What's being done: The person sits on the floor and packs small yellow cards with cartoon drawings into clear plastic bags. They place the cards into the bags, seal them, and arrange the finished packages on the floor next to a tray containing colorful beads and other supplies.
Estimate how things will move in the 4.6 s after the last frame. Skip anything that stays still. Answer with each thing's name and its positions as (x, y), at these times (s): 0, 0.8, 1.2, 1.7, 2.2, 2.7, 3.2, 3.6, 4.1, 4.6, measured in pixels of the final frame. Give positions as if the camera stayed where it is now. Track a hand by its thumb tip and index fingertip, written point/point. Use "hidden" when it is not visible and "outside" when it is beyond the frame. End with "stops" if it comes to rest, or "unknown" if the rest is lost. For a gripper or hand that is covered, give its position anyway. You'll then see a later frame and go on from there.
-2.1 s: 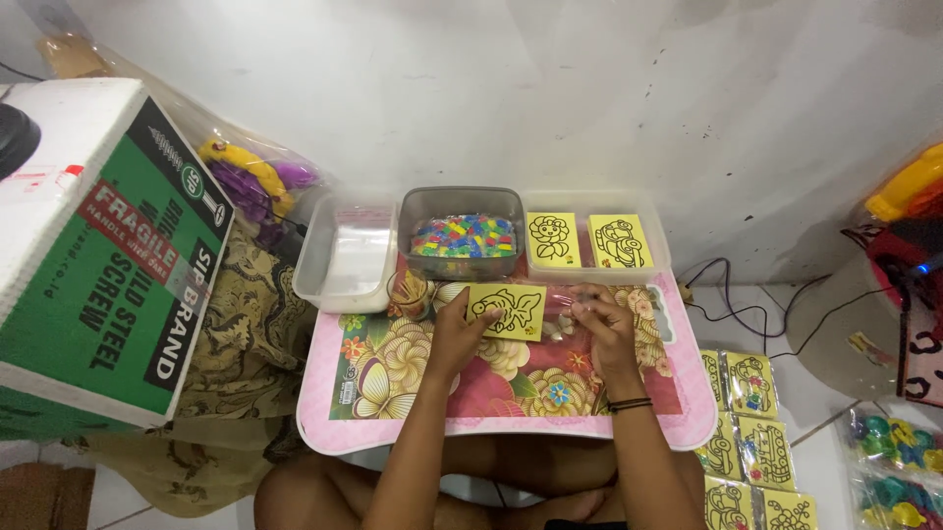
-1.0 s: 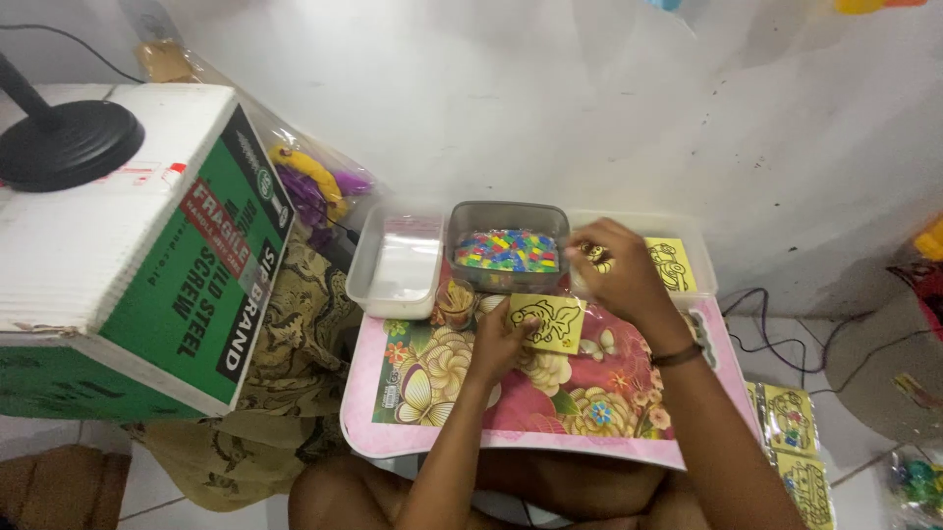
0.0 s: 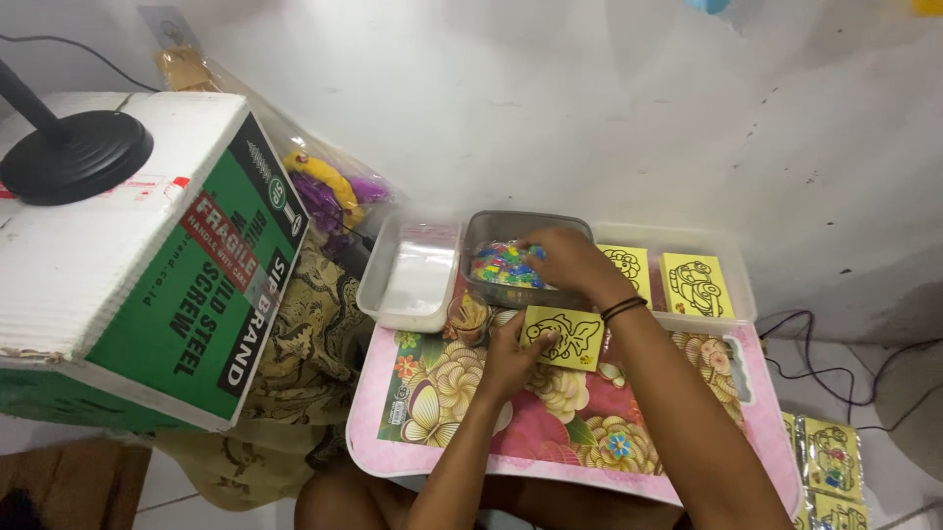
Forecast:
yellow card with fish drawing: (563, 339) (560, 349) (561, 349) (559, 349) (561, 351) (570, 365) (572, 377) stops
clear plastic bag: hidden (632, 319) (649, 356) (626, 358) (621, 355) (629, 361) (627, 369) (628, 369) (619, 372) (624, 386)
small packet of colorful beads: (533, 255) (622, 270) (651, 345) (611, 347) (587, 335) (584, 349) (576, 356) (574, 353) stops
left hand: (563, 333)/(555, 327) (561, 342)/(557, 335) (556, 344)/(549, 338) (558, 342)/(548, 341) (561, 346)/(554, 339) (571, 361)/(563, 352) (571, 369)/(566, 365) (567, 364)/(564, 354) (567, 364)/(563, 358) (563, 361)/(561, 368)
right hand: (524, 260)/(520, 252) (627, 280)/(636, 266) (657, 355)/(663, 345) (626, 353)/(633, 338) (593, 353)/(606, 327) (596, 358)/(616, 365) (590, 369)/(607, 375) (593, 364)/(596, 355) stops

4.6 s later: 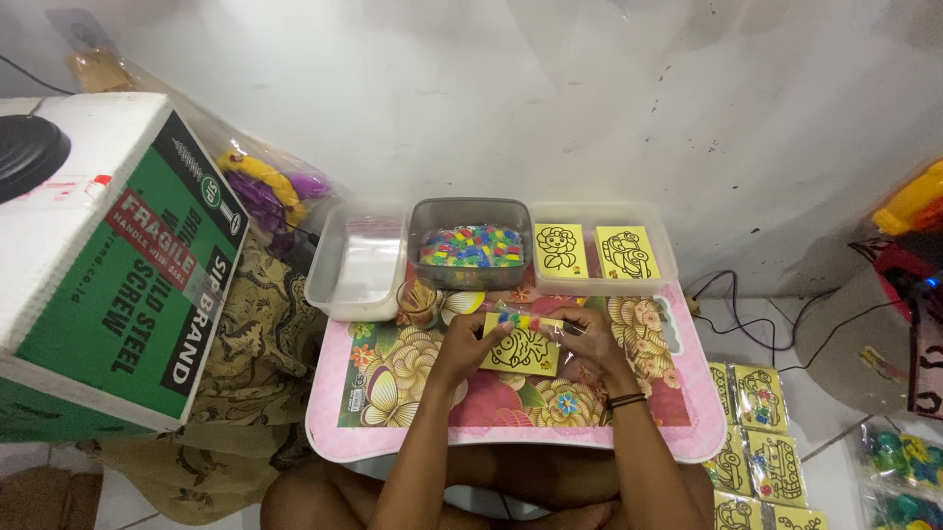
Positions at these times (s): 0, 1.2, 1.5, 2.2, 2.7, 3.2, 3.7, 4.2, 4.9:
clear plastic bag: (567, 347) (585, 342) (581, 341) (578, 341) (574, 339) (574, 339) (575, 341) (575, 342) (578, 319)
small packet of colorful beads: (516, 319) (513, 321) (514, 322) (514, 325) (511, 324) (513, 319) (512, 320) (509, 320) (495, 309)
left hand: (510, 330)/(509, 337) (517, 335)/(517, 334) (518, 334)/(517, 335) (519, 334)/(520, 332) (522, 332)/(515, 340) (522, 335)/(506, 348) (520, 332)/(505, 350) (513, 332)/(505, 346) (505, 317)/(508, 318)
right hand: (539, 325)/(540, 325) (538, 323)/(539, 318) (539, 327)/(541, 321) (533, 330)/(540, 321) (534, 327)/(540, 322) (533, 326)/(539, 324) (533, 329)/(540, 326) (532, 328)/(539, 323) (610, 293)/(592, 309)

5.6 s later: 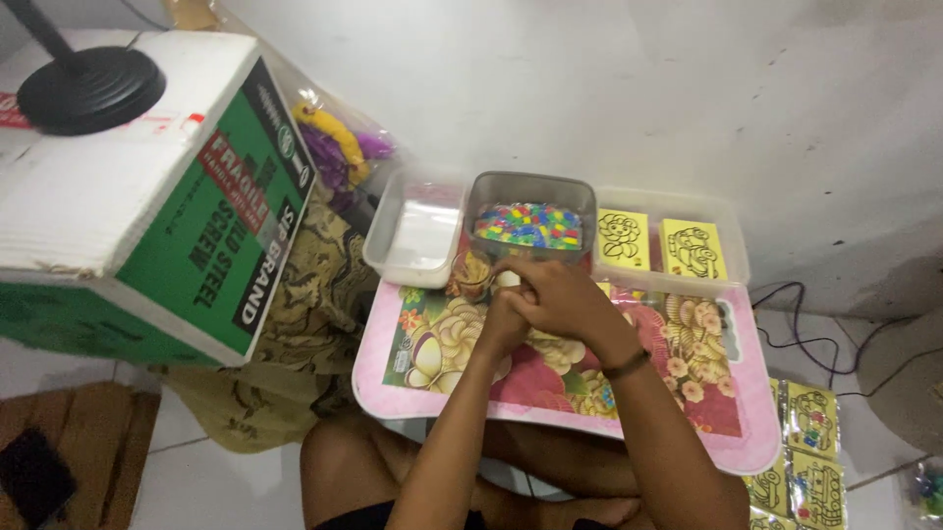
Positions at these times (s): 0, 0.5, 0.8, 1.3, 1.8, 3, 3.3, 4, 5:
clear plastic bag: hidden hidden hidden (656, 301) (641, 314) (645, 318) (643, 316) (631, 306) (610, 318)
right hand: (507, 293)/(497, 273) (492, 280)/(479, 270) (494, 269)/(486, 261) (689, 290)/(695, 291) (672, 305)/(674, 305) (682, 316)/(687, 312) (678, 315)/(682, 312) (666, 302)/(673, 295) (600, 326)/(605, 306)

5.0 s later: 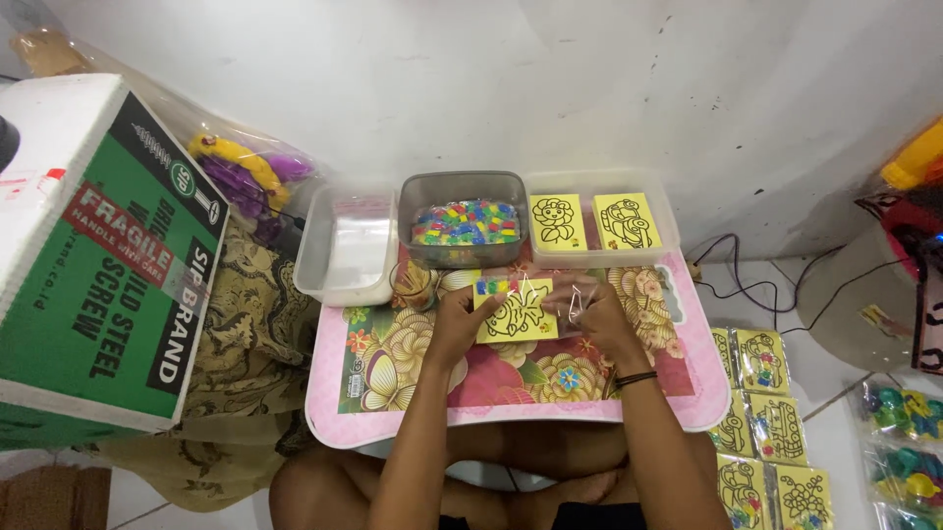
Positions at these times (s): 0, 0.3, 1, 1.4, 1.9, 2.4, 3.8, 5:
yellow card with fish drawing: (516, 311) (522, 315) (519, 314) (519, 309) (523, 293) (536, 334) stops
clear plastic bag: (554, 305) (550, 307) (540, 308) (538, 304) (535, 289) (536, 321) (527, 319) (531, 328)
small packet of colorful beads: (494, 287) (499, 293) (498, 292) (495, 290) (498, 289) (527, 353) stops
left hand: (502, 296)/(503, 303) (517, 311)/(510, 312) (514, 314)/(509, 307) (510, 311)/(503, 308) (505, 298)/(496, 322) (511, 312)/(497, 270) (506, 306)/(489, 267) (499, 297)/(497, 294)
right hand: (545, 315)/(547, 294) (542, 312)/(544, 305) (553, 302)/(553, 308) (590, 291)/(587, 296) (565, 295)/(603, 244) (558, 300)/(583, 252) (555, 302)/(557, 266) (552, 300)/(556, 294)

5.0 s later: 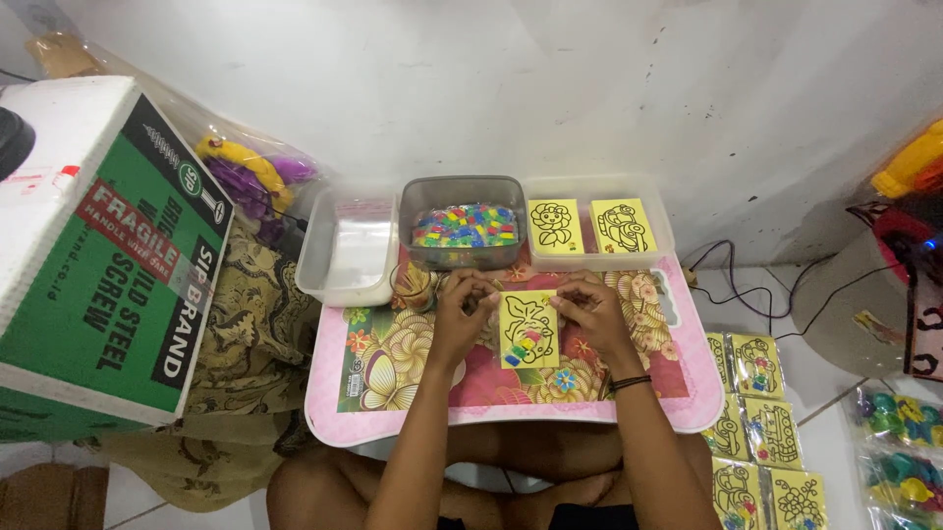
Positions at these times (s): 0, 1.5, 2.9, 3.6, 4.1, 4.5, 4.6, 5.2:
yellow card with fish drawing: (529, 328) (534, 318) (842, 411) (804, 435) (780, 416) (767, 416) (767, 416) (778, 432)
clear plastic bag: (529, 327) (534, 318) (842, 411) (804, 435) (780, 416) (767, 416) (767, 416) (778, 432)
small packet of colorful beads: (522, 349) (536, 339) (838, 431) (803, 449) hidden hidden hidden hidden
right hand: (550, 299)/(553, 294) (554, 293)/(569, 260) (890, 408)/(898, 408) (829, 422)/(834, 420) (771, 417)/(798, 396) (749, 425)/(768, 400) (748, 426)/(768, 400) (770, 340)/(781, 321)

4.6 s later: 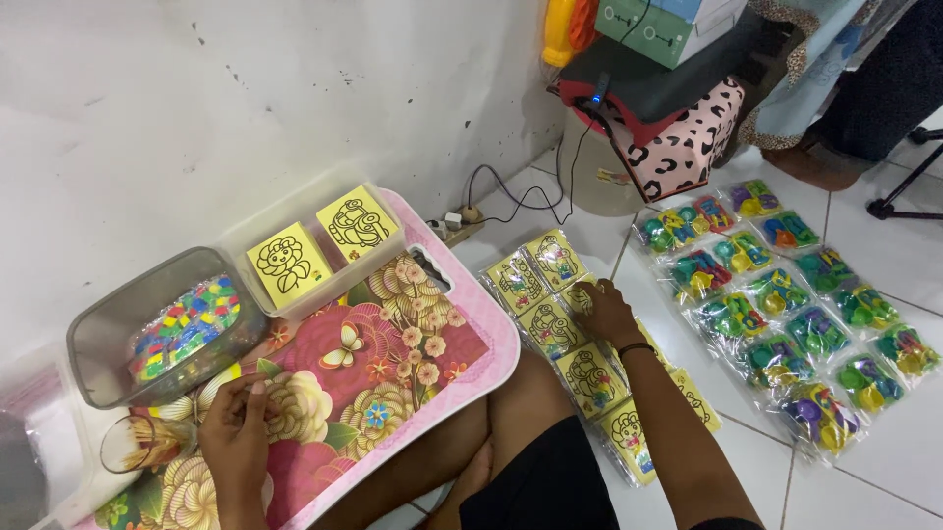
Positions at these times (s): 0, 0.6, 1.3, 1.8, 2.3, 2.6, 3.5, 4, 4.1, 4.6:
clear plastic bag: hidden hidden hidden hidden hidden (39, 441) (300, 375) (285, 392) (289, 392) (296, 397)
left hand: (259, 383)/(265, 379) (259, 388)/(266, 381) (256, 394)/(244, 373) outside/(5, 459) (107, 435)/(103, 445) (49, 438)/(44, 448) (256, 437)/(284, 415) (229, 436)/(232, 408) (239, 426)/(208, 399) (262, 396)/(267, 400)
right hand: (573, 316)/(576, 283) (510, 270)/(507, 249) (286, 406)/(279, 374) (289, 410)/(282, 354) (288, 406)/(278, 363) (289, 406)/(282, 370) (319, 350)/(321, 322) (321, 347)/(325, 338) (326, 338)/(327, 333) (313, 348)/(316, 348)

